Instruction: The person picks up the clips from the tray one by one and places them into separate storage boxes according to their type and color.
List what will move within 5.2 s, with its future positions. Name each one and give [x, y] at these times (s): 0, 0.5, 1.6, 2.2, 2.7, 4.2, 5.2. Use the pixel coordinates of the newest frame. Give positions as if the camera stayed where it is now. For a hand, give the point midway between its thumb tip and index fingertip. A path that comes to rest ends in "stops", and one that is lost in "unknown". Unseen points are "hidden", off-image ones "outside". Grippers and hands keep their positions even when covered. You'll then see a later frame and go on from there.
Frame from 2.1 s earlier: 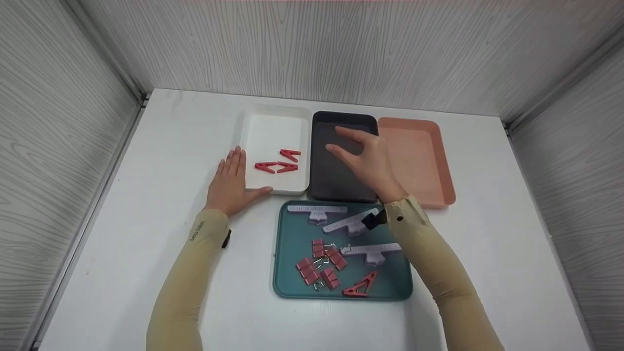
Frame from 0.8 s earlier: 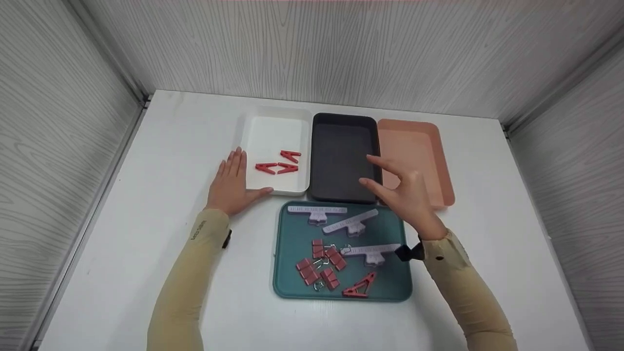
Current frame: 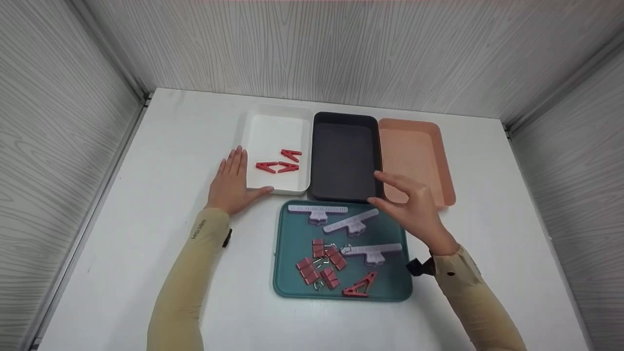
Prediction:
red clothespin: [368, 281] [368, 281] [368, 281] [368, 281] [368, 281] [367, 276] [366, 258]
right hand: [369, 184] [367, 199] [368, 248] [366, 269] [363, 273] [358, 270] [358, 253]

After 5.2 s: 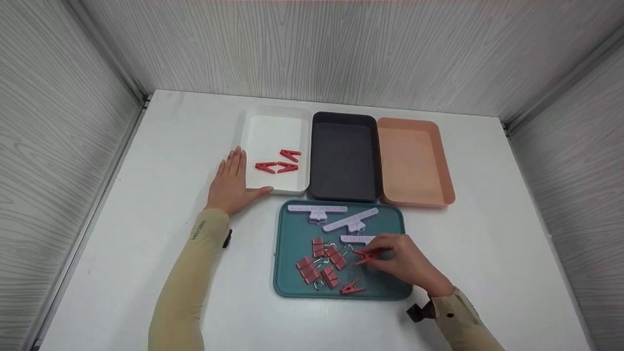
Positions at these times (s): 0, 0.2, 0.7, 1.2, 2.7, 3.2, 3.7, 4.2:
red clothespin: [366, 256] [364, 250] [359, 235] [356, 223] [337, 193] [323, 183] [311, 169] hidden
right hand: [358, 252] [357, 246] [355, 230] [351, 220] [334, 191] [318, 180] [307, 166] unknown

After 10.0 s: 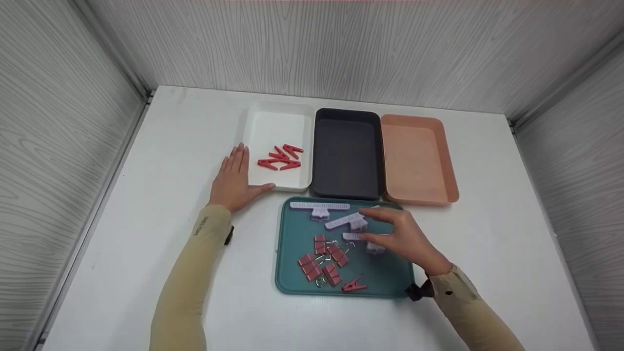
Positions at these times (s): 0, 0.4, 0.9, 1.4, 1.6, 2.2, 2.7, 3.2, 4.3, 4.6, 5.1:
red clothespin: [353, 286] [353, 286] [353, 286] [353, 286] [353, 286] [352, 279] [353, 277] [353, 278] [354, 264] [349, 259] [347, 250]
right hand: [355, 219] [353, 236] [349, 251] [350, 262] [349, 267] [349, 267] [350, 265] [350, 268] [355, 259] [354, 254] [352, 245]

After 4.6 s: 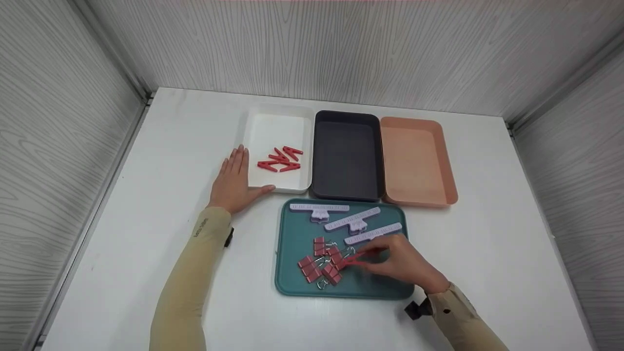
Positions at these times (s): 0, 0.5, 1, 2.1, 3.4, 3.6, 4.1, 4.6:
red clothespin: [349, 260] [348, 251] [350, 241] [334, 207] [302, 161] [299, 155] [302, 151] hidden
right hand: [354, 256] [352, 246] [350, 236] [336, 203] [306, 159] [303, 154] [303, 149] unknown

